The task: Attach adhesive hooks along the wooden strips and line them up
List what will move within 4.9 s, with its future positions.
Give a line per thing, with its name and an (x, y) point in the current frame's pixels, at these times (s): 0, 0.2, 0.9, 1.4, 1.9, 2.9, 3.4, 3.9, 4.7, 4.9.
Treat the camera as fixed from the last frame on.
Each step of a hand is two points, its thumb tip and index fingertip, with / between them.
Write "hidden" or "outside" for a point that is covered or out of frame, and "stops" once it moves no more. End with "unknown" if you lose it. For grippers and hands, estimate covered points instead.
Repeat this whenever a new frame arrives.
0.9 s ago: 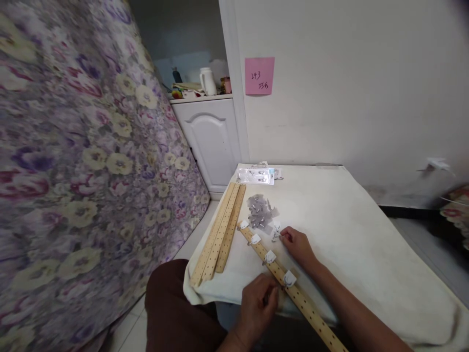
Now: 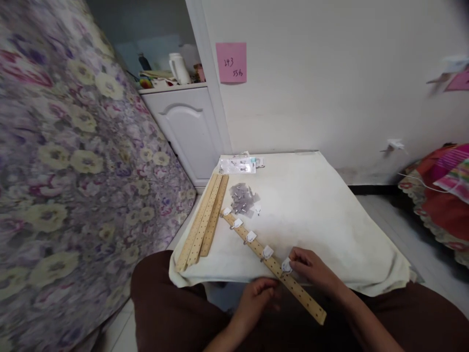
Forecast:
left hand: (278, 290)/(279, 288) (281, 291)/(285, 286) (281, 278)/(287, 284) (281, 276)/(288, 283) (282, 278)/(288, 282) (282, 279)/(287, 283) (280, 279)/(286, 283) (282, 283)/(287, 281) stops

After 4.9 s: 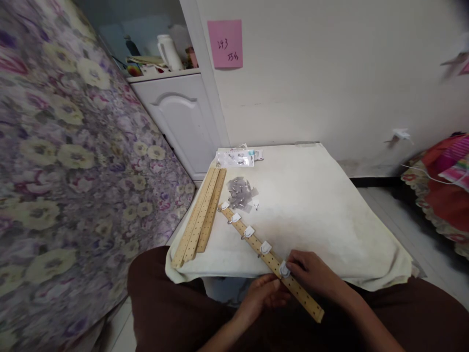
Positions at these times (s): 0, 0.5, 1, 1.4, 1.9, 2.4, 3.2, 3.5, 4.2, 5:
white adhesive hook: (256, 203) (256, 203) (256, 203) (256, 203) (256, 203) (256, 203) (256, 206) (273, 223) (272, 280) (313, 298)
left hand: (280, 282)/(285, 278) (280, 282)/(285, 278) (281, 282)/(285, 279) (281, 282)/(285, 279) (280, 282)/(285, 278) (277, 283)/(284, 280) (266, 286)/(274, 288) (263, 282)/(264, 277) (280, 300)/(279, 273) (299, 328)/(295, 315)
right hand: (289, 263)/(292, 272) (290, 264)/(293, 273) (291, 263)/(296, 275) (290, 263)/(296, 274) (289, 261)/(295, 275) (290, 240)/(288, 243) (259, 211)/(261, 214) (275, 229)/(276, 234) (280, 277)/(280, 280) (314, 286)/(320, 296)

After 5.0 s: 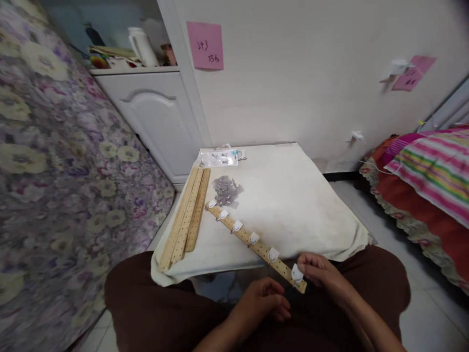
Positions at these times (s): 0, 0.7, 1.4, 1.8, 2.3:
left hand: (288, 300)/(283, 292) (292, 291)/(296, 278) (294, 288)/(297, 278) (289, 283)/(291, 278) (285, 287)/(286, 282)
right hand: (298, 264)/(303, 272) (293, 263)/(298, 270) (296, 261)/(302, 270) (304, 281)/(300, 282) (299, 280)/(300, 288)

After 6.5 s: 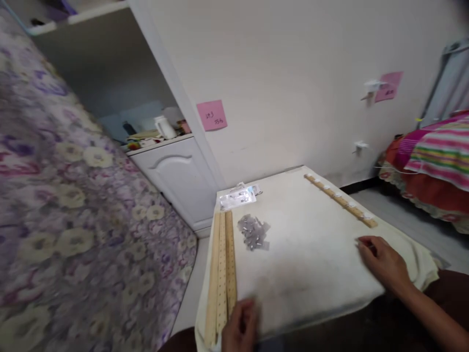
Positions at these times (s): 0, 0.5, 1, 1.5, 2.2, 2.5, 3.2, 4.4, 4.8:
perforated wooden strip: (231, 257) (231, 257) (232, 253) (234, 257) (247, 277) (271, 283) (296, 269) (307, 265) (301, 265)
right hand: (361, 245)/(361, 241) (359, 250)/(358, 246) (359, 248)/(358, 246) (353, 249)/(351, 246) (257, 315)/(252, 298) (309, 330)/(285, 308) (346, 278)/(332, 271) (343, 269)/(334, 260) (320, 255)/(315, 247)

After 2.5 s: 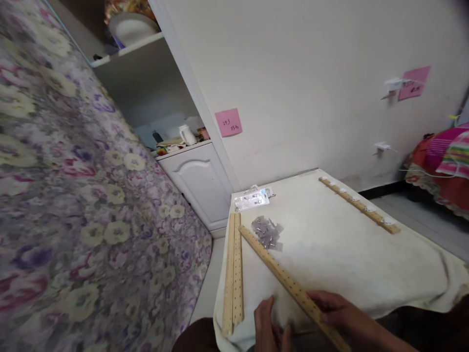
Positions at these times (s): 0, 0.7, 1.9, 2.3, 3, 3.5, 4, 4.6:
perforated wooden strip: (285, 279) (310, 270) (321, 268) (315, 267) (328, 281) stops
clear adhesive hook: hidden hidden hidden hidden (278, 237) (276, 233) (276, 238) (271, 249)
right hand: (323, 323)/(299, 302) (363, 280)/(348, 273) (361, 272)/(351, 263) (335, 256)/(330, 248) (281, 245)/(282, 244) (280, 228)/(280, 231) (277, 233)/(275, 234) (272, 244)/(269, 242)

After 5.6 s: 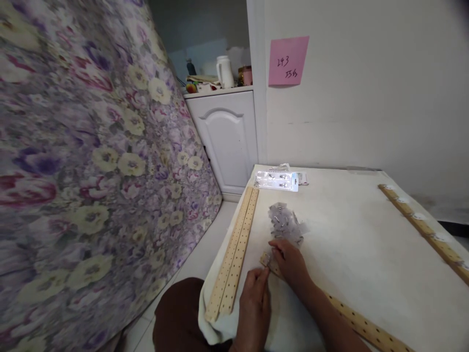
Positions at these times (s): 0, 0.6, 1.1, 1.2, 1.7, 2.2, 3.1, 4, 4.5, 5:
perforated wooden strip: (337, 307) (337, 307) (337, 307) (337, 307) (337, 307) (337, 307) (308, 295) (297, 297) stops
clear adhesive hook: hidden hidden hidden hidden hidden hidden hidden (295, 242) (297, 242) (280, 278)
left hand: (266, 285)/(273, 270) (267, 288)/(276, 269) (267, 289)/(276, 269) (267, 289)/(276, 269) (267, 288)/(276, 272) (267, 290)/(275, 270) (266, 290)/(274, 287) (266, 283)/(271, 283) (267, 282)/(272, 283) (283, 296)/(285, 292)
right hand: (276, 250)/(269, 244) (276, 250)/(268, 245) (275, 251)/(269, 244) (274, 252)/(269, 244) (272, 255)/(270, 246) (278, 252)/(274, 245) (345, 342)/(348, 341) (309, 248)/(303, 244) (303, 240)/(304, 243) (290, 278)/(295, 283)

